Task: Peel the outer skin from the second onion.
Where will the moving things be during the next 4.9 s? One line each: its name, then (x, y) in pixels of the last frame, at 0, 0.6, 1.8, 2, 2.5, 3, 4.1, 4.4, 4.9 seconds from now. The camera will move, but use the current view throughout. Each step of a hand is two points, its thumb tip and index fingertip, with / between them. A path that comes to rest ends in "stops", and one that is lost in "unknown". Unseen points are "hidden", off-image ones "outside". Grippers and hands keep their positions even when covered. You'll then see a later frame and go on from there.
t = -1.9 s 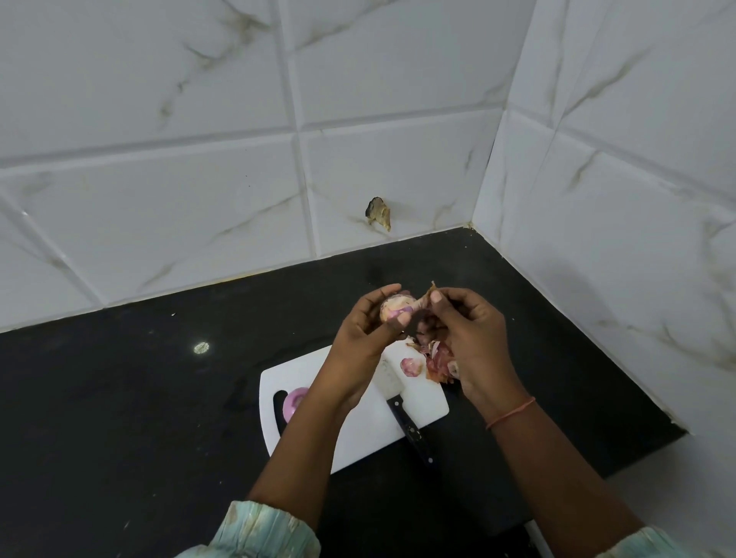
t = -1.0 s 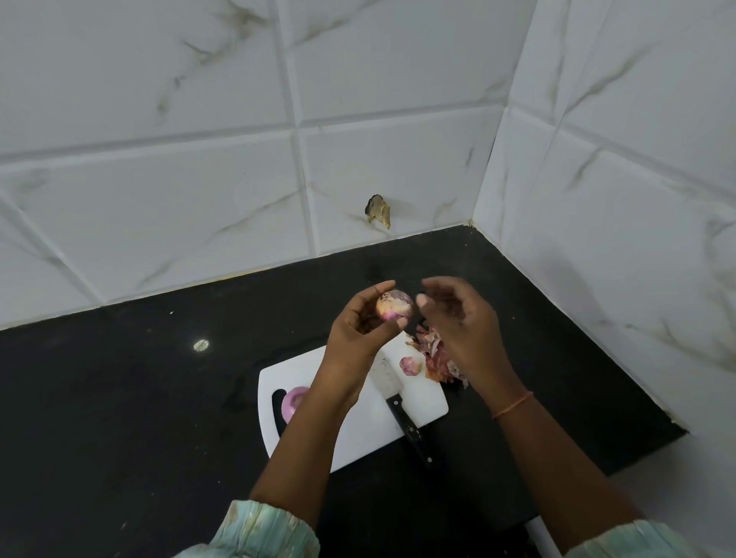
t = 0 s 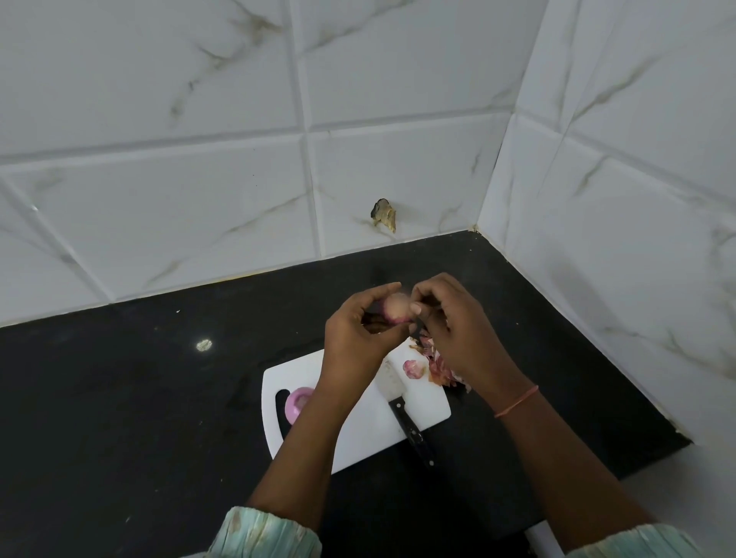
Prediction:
small red onion with patchy skin: (398, 307) (388, 303) (389, 312) (387, 311) (388, 310) (373, 312) (380, 308) (381, 310) (376, 306)
left hand: (412, 327)/(398, 283) (404, 320)/(387, 283) (405, 326)/(390, 292) (406, 324)/(387, 289) (404, 329)/(387, 291) (373, 315)/(388, 291) (375, 297)/(391, 292) (380, 299)/(393, 293) (378, 296)/(381, 286)
right hand: (415, 305)/(413, 302) (427, 296)/(422, 293) (399, 312)/(410, 296) (402, 314)/(414, 302) (429, 306)/(433, 299) (461, 338)/(455, 328) (394, 312)/(399, 306) (403, 309)/(405, 310) (398, 304)/(400, 300)

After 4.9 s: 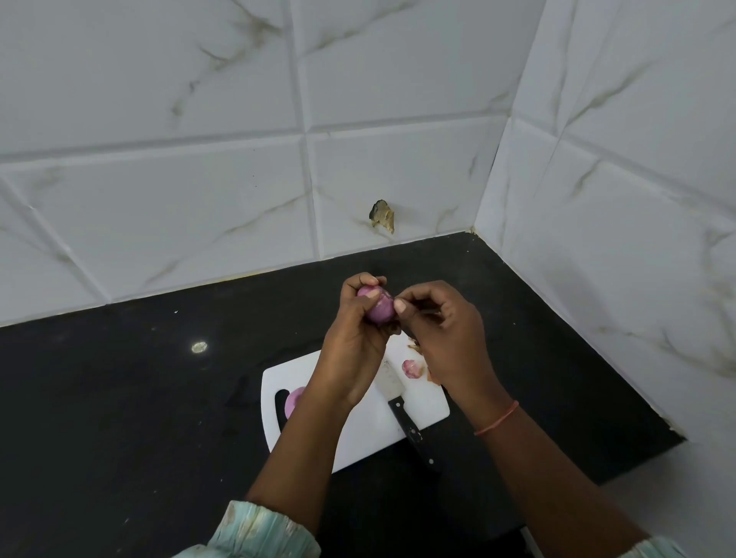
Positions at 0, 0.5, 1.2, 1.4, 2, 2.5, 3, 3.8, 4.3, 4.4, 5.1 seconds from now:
small red onion with patchy skin: (377, 305) (380, 304) (377, 307) (377, 311) (359, 368) (360, 374) (366, 371) (377, 379) stops
kitchen knife with black handle: (396, 402) (396, 402) (396, 402) (396, 402) (395, 388) (436, 366) (409, 381) (407, 380) (405, 385) (404, 383) (403, 378)
left hand: (380, 295)/(383, 285) (357, 279)/(387, 290) (352, 284)/(405, 302) (360, 288)/(399, 310) (341, 365)/(359, 358) (357, 370)/(360, 360) (376, 383)/(361, 359) (391, 390)/(375, 363) (382, 386)/(373, 365) stops
right hand: (399, 303)/(401, 299) (457, 329)/(452, 319) (395, 299)/(396, 296) (427, 302)/(415, 296) (401, 409)/(401, 385) (433, 377)/(438, 369) (414, 382)/(414, 415) (408, 386)/(414, 410) (410, 384)/(415, 417) (409, 382)/(414, 414) (399, 375)/(408, 410)

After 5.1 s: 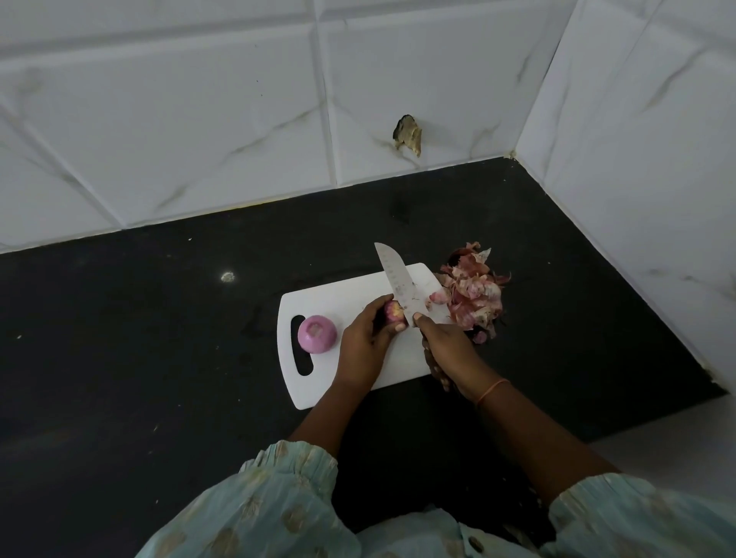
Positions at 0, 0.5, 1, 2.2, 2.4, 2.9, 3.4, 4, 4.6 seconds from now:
small red onion with patchy skin: (394, 313) (397, 314) (398, 319) (383, 313) (379, 313) (383, 321) (390, 313) (417, 307) (399, 282)
kitchen knife with black handle: (420, 315) (415, 314) (418, 311) (409, 320) (402, 326) (393, 334) stops
left hand: (397, 323)/(393, 298) (403, 330)/(393, 301) (412, 332)/(398, 303) (374, 313)/(383, 296) (371, 319)/(373, 302) (366, 303)/(385, 295) (374, 296)/(386, 302) (406, 299)/(413, 283) (389, 280)/(398, 271)
right hand: (417, 312)/(424, 348) (414, 313)/(420, 331) (401, 308)/(412, 313) (405, 325)/(414, 322) (399, 333)/(408, 325) (390, 315)/(387, 312) (447, 295)/(445, 290) (428, 301)/(422, 295) (473, 303)/(463, 297)

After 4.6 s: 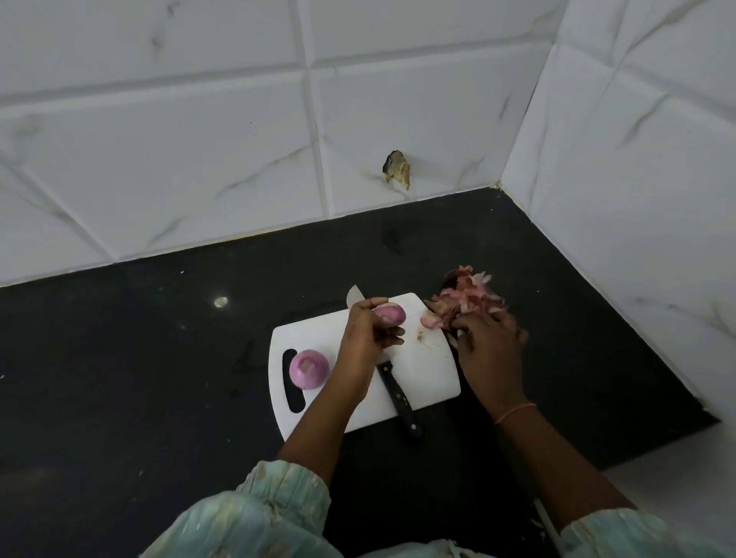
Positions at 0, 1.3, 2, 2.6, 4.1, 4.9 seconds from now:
small red onion with patchy skin: (390, 315) (382, 290) (381, 290) (386, 292) stops
left hand: (380, 314)/(389, 304) (370, 301)/(389, 260) (362, 282)/(384, 269) (380, 290)/(384, 271) (391, 304)/(382, 277) (382, 296)/(384, 275)
right hand: (464, 334)/(454, 328) (393, 301)/(402, 276) (397, 294)/(401, 281) (406, 295)/(404, 285) (401, 290)/(403, 286) (409, 284)/(410, 281)

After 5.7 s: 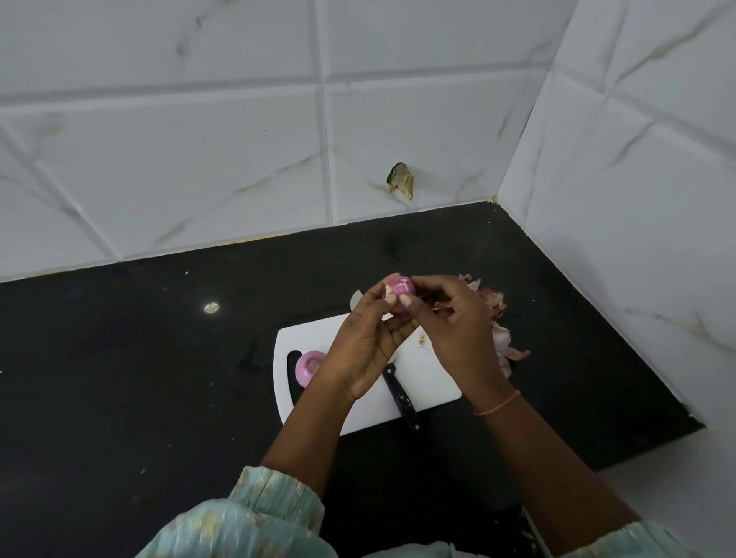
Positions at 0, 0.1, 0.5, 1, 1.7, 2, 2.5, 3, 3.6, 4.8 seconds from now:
left hand: (395, 295)/(402, 281) (395, 295)/(399, 277) (401, 297)/(391, 274) (398, 299)/(396, 274) (396, 298)/(390, 272) (390, 295)/(383, 267) (387, 291)/(397, 275) (381, 286)/(402, 286) (389, 287)/(409, 286) (385, 291)/(394, 274)
right hand: (406, 296)/(411, 282) (406, 294)/(410, 284) (410, 295)/(411, 288) (420, 289)/(418, 281) (415, 287)/(417, 279) (405, 290)/(405, 279) (413, 295)/(413, 291) (426, 276)/(415, 280) (400, 300)/(404, 285) (408, 287)/(409, 290)

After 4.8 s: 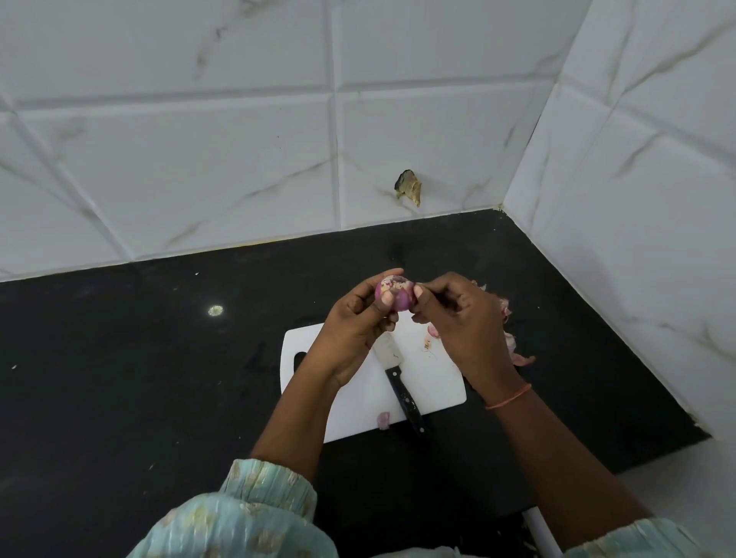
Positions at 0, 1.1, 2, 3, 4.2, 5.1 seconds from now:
small red onion with patchy skin: (396, 293) (391, 287) (387, 284) (394, 294) (402, 311) (395, 290)
left hand: (394, 294)/(403, 277) (397, 295)/(394, 264) (389, 291)/(389, 263) (384, 285)/(403, 283) (390, 307)/(414, 310) (388, 281)/(409, 292)
right hand: (416, 290)/(418, 293) (411, 286)/(413, 282) (437, 272)/(427, 269) (425, 270)/(419, 275) (447, 290)/(436, 285) (398, 298)/(399, 276)

